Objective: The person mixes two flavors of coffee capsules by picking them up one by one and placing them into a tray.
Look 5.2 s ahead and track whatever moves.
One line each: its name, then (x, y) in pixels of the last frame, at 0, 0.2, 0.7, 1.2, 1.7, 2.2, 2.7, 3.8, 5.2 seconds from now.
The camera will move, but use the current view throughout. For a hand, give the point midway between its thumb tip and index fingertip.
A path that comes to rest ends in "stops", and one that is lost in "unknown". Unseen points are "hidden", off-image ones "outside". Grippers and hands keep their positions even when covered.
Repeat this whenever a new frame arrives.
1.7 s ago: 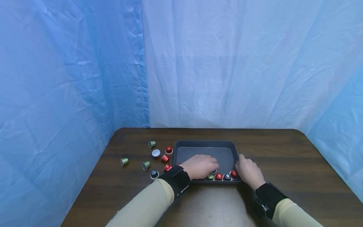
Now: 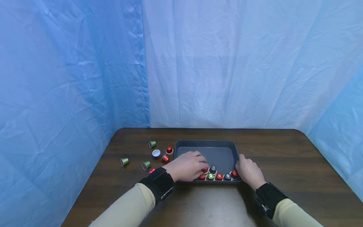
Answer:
left hand: (204, 171) (201, 171) (189, 168) (184, 168) (172, 167) (164, 170) (162, 172) (158, 179) (157, 181)

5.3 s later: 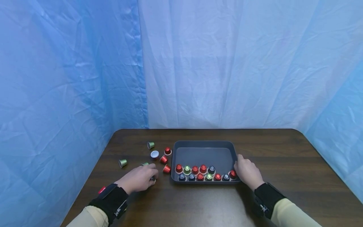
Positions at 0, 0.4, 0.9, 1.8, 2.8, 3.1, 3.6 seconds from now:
dark blue coffee capsule: (153, 178) (154, 174) (165, 162) (178, 158) (180, 160) stops
left hand: (155, 182) (157, 177) (166, 165) (178, 159) stops

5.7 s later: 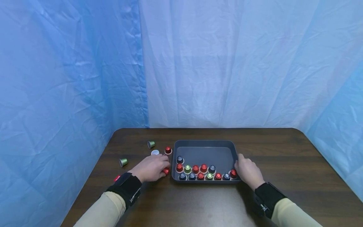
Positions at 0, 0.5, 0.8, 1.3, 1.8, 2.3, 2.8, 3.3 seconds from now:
red coffee capsule: (166, 171) (165, 167) (166, 163) (167, 160) (172, 158) (178, 158) (183, 158) (187, 159)
left hand: (167, 172) (166, 168) (168, 163) (169, 161) (173, 160) (179, 160) (183, 160) (186, 162)

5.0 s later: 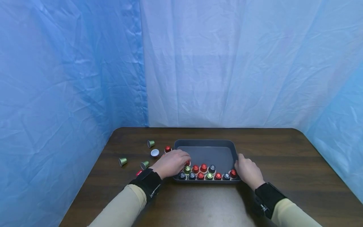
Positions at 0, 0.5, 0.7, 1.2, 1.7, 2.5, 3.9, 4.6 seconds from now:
red coffee capsule: (168, 149) (168, 149) (168, 149) (168, 149) (168, 149) (169, 154) (169, 153) (179, 151)
left hand: (187, 162) (182, 158) (180, 155) (173, 151) (169, 151) (169, 155) (169, 154) (179, 152)

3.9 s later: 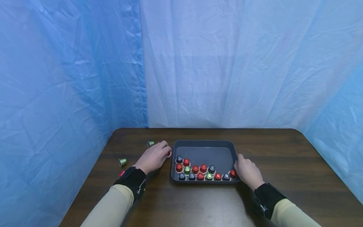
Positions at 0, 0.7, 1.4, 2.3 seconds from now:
red coffee capsule: (168, 154) (178, 151) (189, 156) (194, 162)
left hand: (169, 154) (178, 153) (188, 158) (193, 164)

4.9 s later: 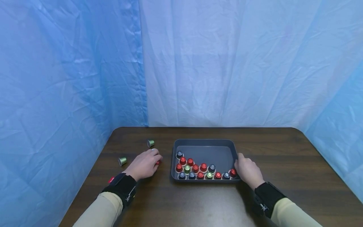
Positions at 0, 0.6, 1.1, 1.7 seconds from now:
red coffee capsule: (158, 162) (160, 162) (163, 157) (169, 152)
left hand: (159, 163) (161, 163) (165, 157) (171, 153)

